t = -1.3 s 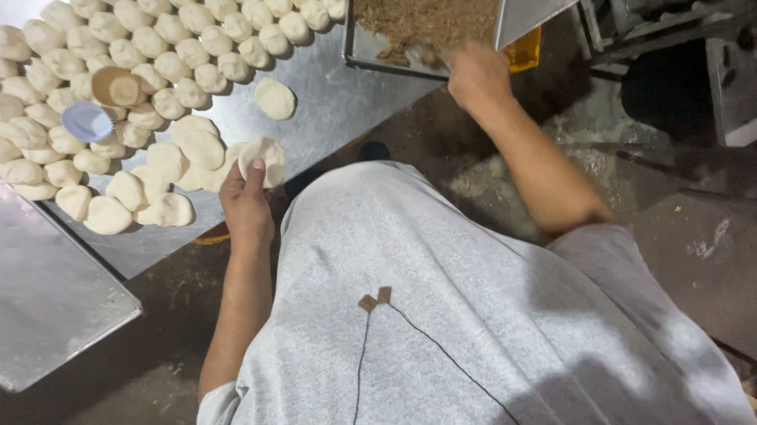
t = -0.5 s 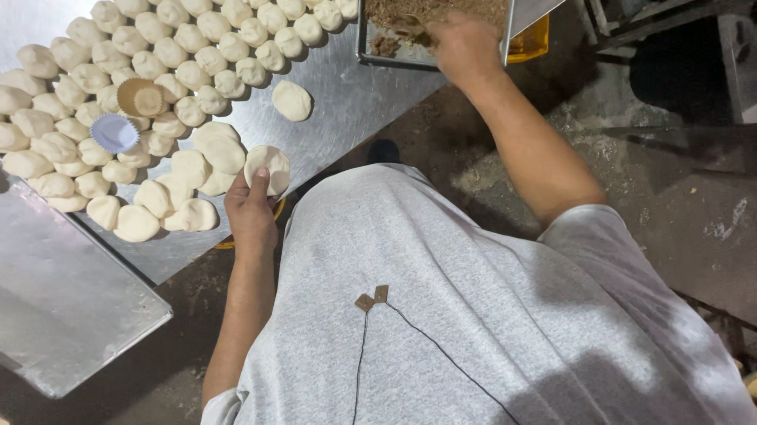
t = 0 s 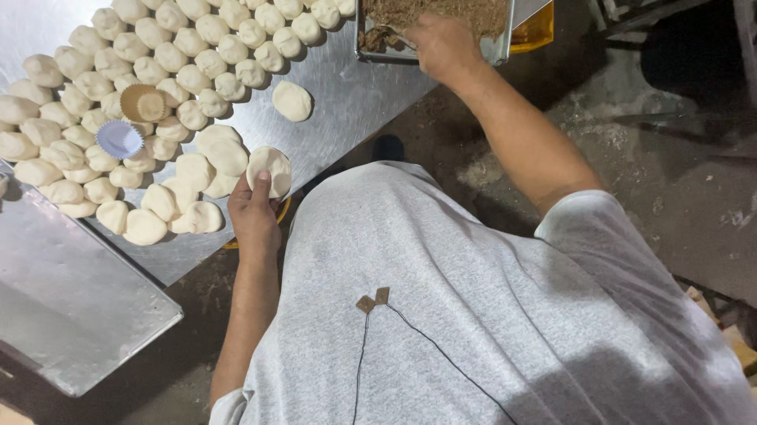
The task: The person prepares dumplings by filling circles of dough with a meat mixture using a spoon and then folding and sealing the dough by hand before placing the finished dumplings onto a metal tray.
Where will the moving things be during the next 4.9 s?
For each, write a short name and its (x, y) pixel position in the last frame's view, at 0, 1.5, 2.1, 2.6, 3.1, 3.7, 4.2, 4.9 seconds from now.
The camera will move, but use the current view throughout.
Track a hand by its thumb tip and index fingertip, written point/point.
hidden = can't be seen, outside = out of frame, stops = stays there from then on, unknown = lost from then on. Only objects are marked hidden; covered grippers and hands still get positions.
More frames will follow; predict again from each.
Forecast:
dough round (dumpling wrapper): (269, 172) (417, 29) (430, 46) (417, 99) (300, 195) (269, 195) (314, 153) (327, 137)
metal spoon: (400, 35) (439, 13) outside outside stops
left hand: (262, 172)/(266, 160) (429, 24)/(423, 16) (434, 48)/(433, 23) (417, 98)/(419, 71) (305, 208)/(292, 182) (279, 204)/(227, 169) (309, 161)/(260, 121) (320, 134)/(245, 92)
right hand: (420, 44)/(407, 34) (503, 12)/(491, 2) (511, 8)/outside (456, 108)/(441, 72) (336, 196)/(315, 174) (298, 199)/(274, 178) (345, 154)/(319, 131) (351, 124)/(337, 113)

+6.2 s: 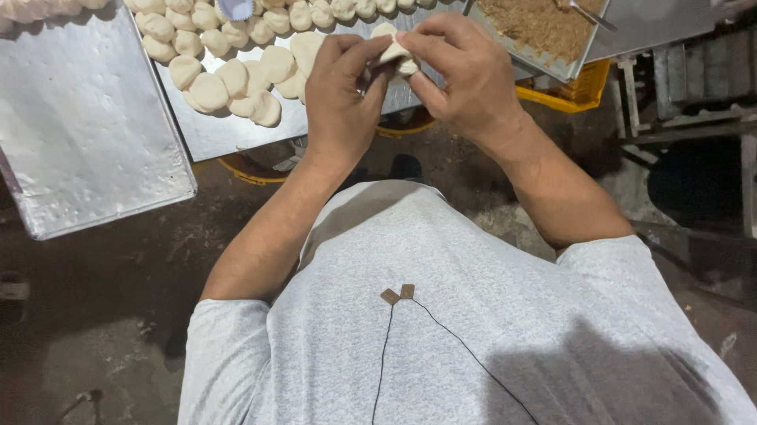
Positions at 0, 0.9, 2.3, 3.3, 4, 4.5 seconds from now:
dough round (dumpling wrapper): (395, 56) (400, 62) (482, 80) (393, 143) (365, 167) (436, 149)
left hand: (387, 74)/(385, 43) (384, 68)/(376, 25) (470, 60)/(450, 69) (420, 159)/(382, 108) (388, 199)/(352, 134) (483, 197)/(415, 115)
right hand: (418, 74)/(412, 44) (414, 78)/(407, 56) (491, 85)/(486, 68) (418, 141)/(413, 130) (401, 159)/(395, 141) (464, 135)/(459, 121)

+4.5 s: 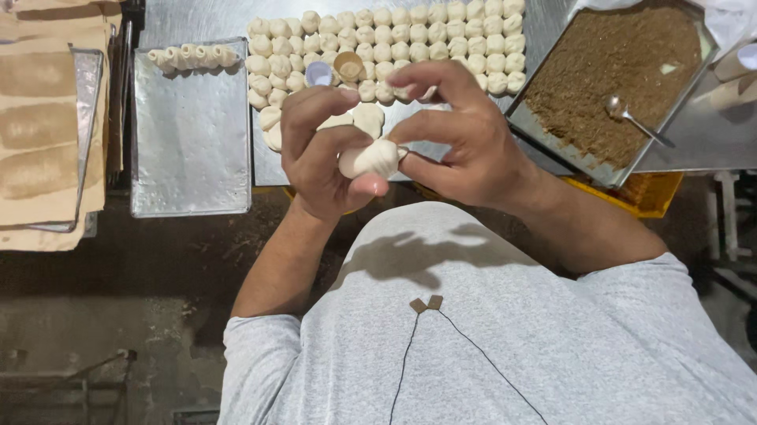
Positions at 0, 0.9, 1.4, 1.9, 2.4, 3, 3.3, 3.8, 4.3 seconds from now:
dough round (dumpling wrapper): (371, 159) (387, 156) (322, 142) (333, 172) (340, 66) (332, 85) (345, 108) (342, 70) (342, 101)
stack of white paper cups: (319, 74) (319, 74) (319, 74) (319, 74) (319, 74) (318, 83) (332, 109) (320, 75) hidden
left hand: (388, 191)/(360, 135) (433, 205)/(378, 137) (287, 147)/(270, 104) (317, 128)/(332, 141) (213, 155)/(232, 152) (274, 88)/(300, 86) (306, 75)/(336, 83) (286, 43)/(297, 32) (310, 64)/(313, 46)
right hand: (403, 159)/(392, 144) (411, 154)/(411, 141) (311, 134)/(302, 112) (329, 160)/(319, 148) (341, 59)/(343, 53) (330, 78)/(330, 71) (335, 93)/(335, 84) (344, 66)/(346, 66) (336, 92)/(325, 78)

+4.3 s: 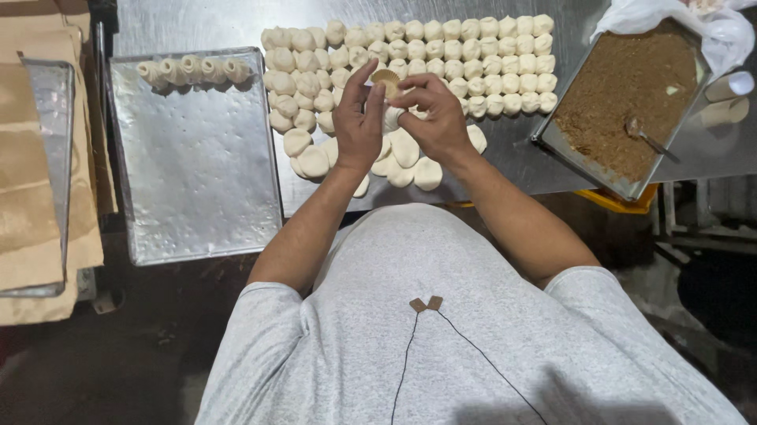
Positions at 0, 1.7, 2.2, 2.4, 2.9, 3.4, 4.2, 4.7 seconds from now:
dough round (dumpling wrapper): (389, 117) hidden (105, 55) (105, 55) (105, 55) (105, 55) (105, 55) hidden
dough round (dumpling wrapper): (475, 139) (475, 139) (475, 139) (475, 139) (446, 175) (527, 194) (571, 214) (589, 207)
right hand: (401, 115)/(392, 101) (453, 224)/(457, 203) (481, 182)/(490, 170) (489, 162)/(499, 155) (448, 182)/(453, 167) (537, 207)/(540, 185) (580, 223)/(592, 202) (615, 198)/(613, 195)

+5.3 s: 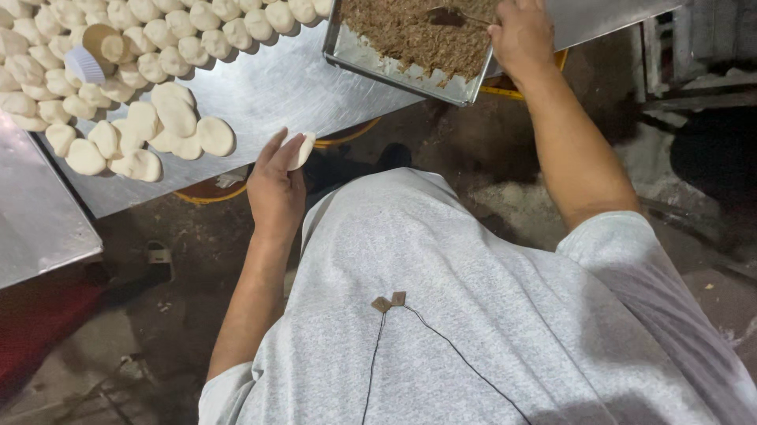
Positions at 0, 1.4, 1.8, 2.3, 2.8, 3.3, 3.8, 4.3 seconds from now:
metal spoon: (464, 18) (397, 40) (431, 50) (448, 59) (447, 61) (474, 71) (515, 78) (559, 71)
dough round (dumpling wrapper): (300, 150) (234, 131) (223, 145) (239, 134) (243, 142) (318, 101) (467, 68) (490, 65)
left hand: (293, 160)/(298, 135) (226, 126)/(237, 111) (220, 140)/(230, 126) (232, 132)/(244, 121) (239, 135)/(247, 127) (321, 97)/(325, 86) (474, 58)/(480, 52) (502, 63)/(501, 50)
right hand: (491, 29)/(500, 19) (430, 60)/(417, 39) (456, 75)/(449, 52) (462, 86)/(459, 65) (463, 76)/(457, 65) (488, 74)/(479, 61) (551, 86)/(530, 71) (601, 80)/(579, 63)

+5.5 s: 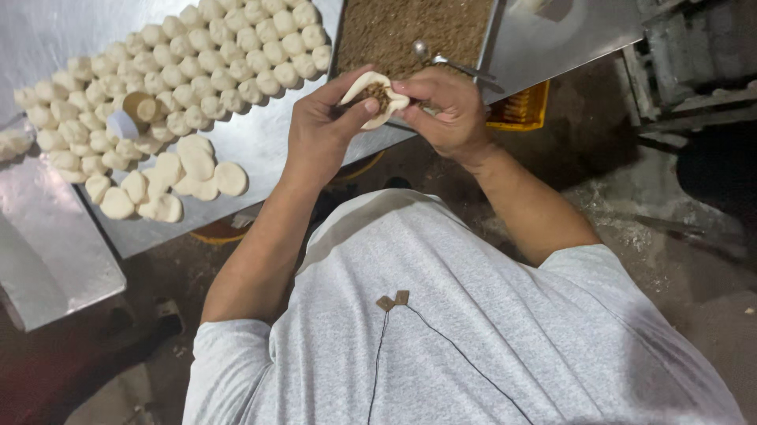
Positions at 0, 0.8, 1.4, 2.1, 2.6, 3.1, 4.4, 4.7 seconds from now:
dough round (dumpling wrapper): (375, 99) (277, 138) (254, 142) (260, 142) (248, 151) (260, 138) (274, 157) (249, 148)
left hand: (373, 104)/(371, 72) (287, 144)/(227, 91) (255, 153)/(203, 110) (249, 141)/(207, 105) (248, 153)/(226, 134) (243, 141)/(233, 116) (272, 158)/(238, 125) (211, 165)/(199, 145)
right hand: (399, 112)/(395, 89) (308, 146)/(288, 122) (282, 146)/(265, 131) (277, 143)/(272, 141) (264, 156)/(235, 132) (278, 144)/(271, 137) (287, 159)/(280, 148) (264, 152)/(258, 142)

